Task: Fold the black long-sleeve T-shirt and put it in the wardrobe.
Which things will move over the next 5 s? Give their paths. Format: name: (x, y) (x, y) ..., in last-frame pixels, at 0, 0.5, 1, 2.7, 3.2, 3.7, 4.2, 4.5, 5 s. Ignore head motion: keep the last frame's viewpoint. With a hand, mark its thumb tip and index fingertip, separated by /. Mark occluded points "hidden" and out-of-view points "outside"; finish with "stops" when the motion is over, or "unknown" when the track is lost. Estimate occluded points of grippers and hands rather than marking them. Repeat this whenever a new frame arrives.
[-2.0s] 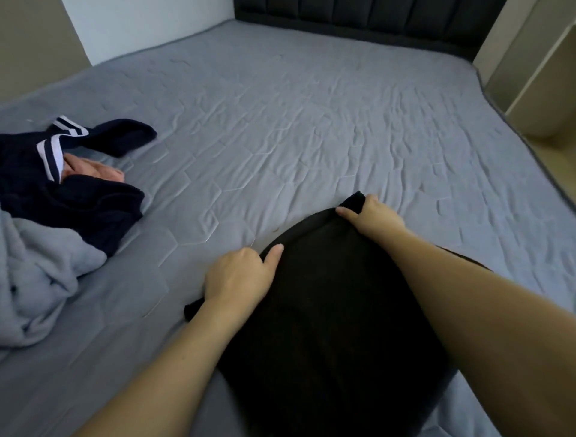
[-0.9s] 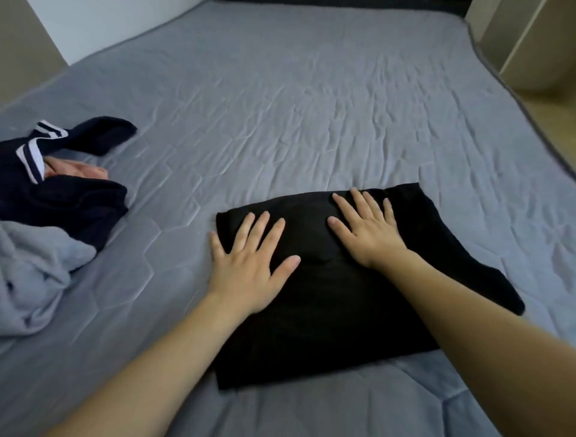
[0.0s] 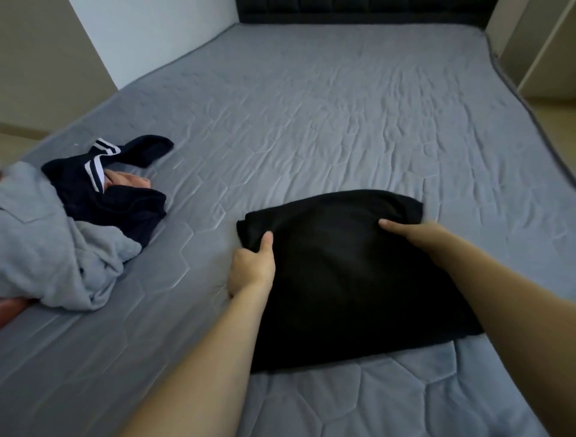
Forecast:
black long-sleeve T-shirt: (347, 279) outside hidden hidden hidden hidden hidden hidden hidden

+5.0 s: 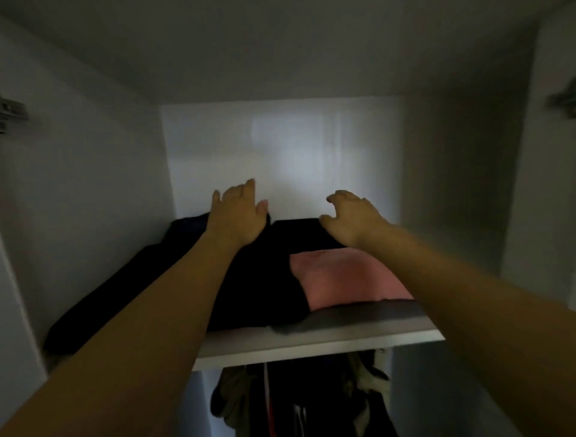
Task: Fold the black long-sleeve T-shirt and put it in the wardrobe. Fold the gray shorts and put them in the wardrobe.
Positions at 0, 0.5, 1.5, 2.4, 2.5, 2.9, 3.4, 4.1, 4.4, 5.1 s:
left hand: (263, 199)/(249, 178) (469, 257)/(459, 220) unknown
right hand: (321, 214)/(329, 191) outside unknown

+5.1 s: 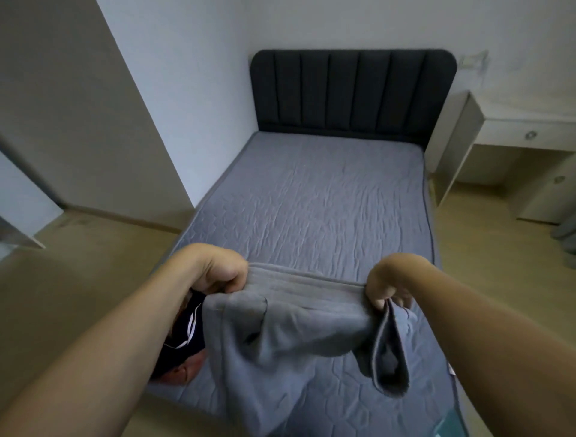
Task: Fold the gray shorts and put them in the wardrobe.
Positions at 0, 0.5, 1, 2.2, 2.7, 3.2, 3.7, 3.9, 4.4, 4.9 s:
gray shorts: (292, 333) (322, 346) (326, 340) (319, 334) (330, 339) (358, 354) (365, 357) stops
left hand: (235, 295)/(234, 293) (268, 291)/(265, 293) (286, 292)/(276, 294) (274, 305)/(269, 304) (297, 297)/(300, 303) (369, 355)/(353, 340) (381, 373)/(386, 378) (365, 389)/(356, 374) (364, 385)/(363, 379) (364, 383)/(369, 379)
right hand: (381, 304)/(391, 305) (354, 296)/(353, 293) (348, 298)/(349, 302) (314, 325)/(320, 313) (319, 349)/(315, 348) (397, 342)/(388, 346) (408, 339)/(400, 350) (389, 343)/(389, 348) (401, 343)/(403, 348) (420, 359)/(425, 357)

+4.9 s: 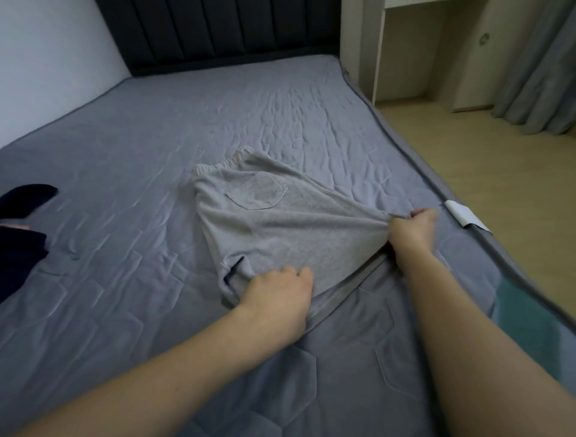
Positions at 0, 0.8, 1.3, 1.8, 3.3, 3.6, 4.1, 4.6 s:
gray shorts: (288, 236) (277, 240) (274, 244) (278, 248) (279, 246) (278, 245) (275, 247) (279, 254)
left hand: (295, 297)/(303, 283) (232, 272)/(245, 259) (261, 321)/(268, 304) (282, 331)/(276, 322) (292, 354)/(289, 354) (253, 305)/(264, 286) (225, 327)/(222, 322) (257, 228)/(250, 210)
right hand: (401, 221)/(409, 215) (295, 229)/(305, 211) (296, 228)/(309, 207) (316, 228)/(327, 210) (325, 226)/(337, 210) (320, 224)/(331, 206) (317, 223)/(328, 205) (279, 197)/(294, 182)

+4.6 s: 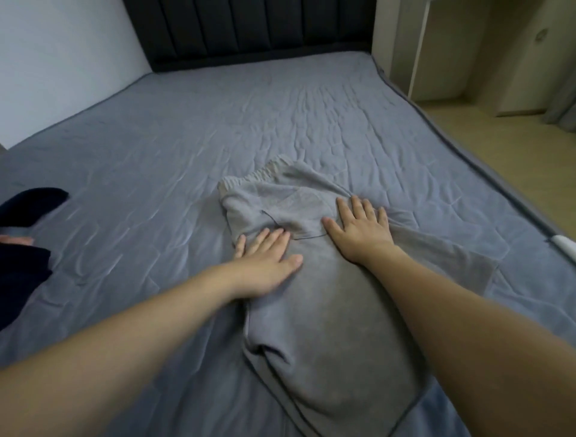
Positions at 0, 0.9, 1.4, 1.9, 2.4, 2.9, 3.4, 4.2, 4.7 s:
gray shorts: (324, 288) (335, 274) (352, 286) (365, 288) (357, 301) (228, 141) hidden hidden hidden
left hand: (300, 256)/(288, 230) (283, 173)/(266, 167) outside/(500, 399) (364, 348)/(393, 308) (308, 274)/(278, 286) (144, 142)/(129, 137) unknown
right hand: (325, 218)/(340, 197) (381, 208)/(377, 210) (426, 280)/(434, 266) (444, 253)/(454, 228) (406, 245)/(437, 255) (290, 108)/(294, 115) unknown

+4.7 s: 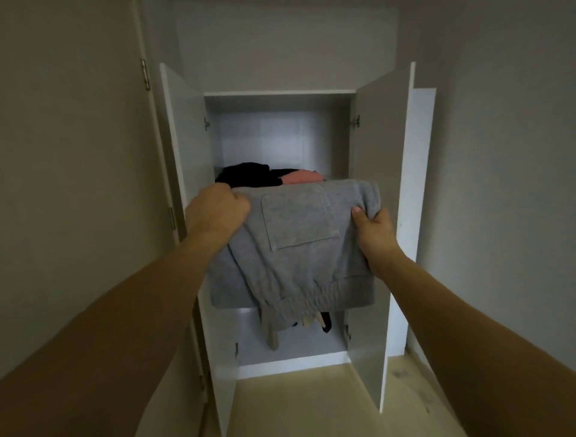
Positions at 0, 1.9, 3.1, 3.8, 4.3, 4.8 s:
gray shorts: (295, 248) (250, 172) (252, 159) hidden hidden hidden
left hand: (231, 194)/(230, 209) (239, 172)/(236, 173) (297, 159)/(297, 152) (392, 218)/(400, 206) (549, 382)/(574, 362) outside
right hand: (355, 202)/(365, 202) (260, 170)/(264, 170) (314, 163)/(321, 154) (408, 230)/(423, 221) outside unknown

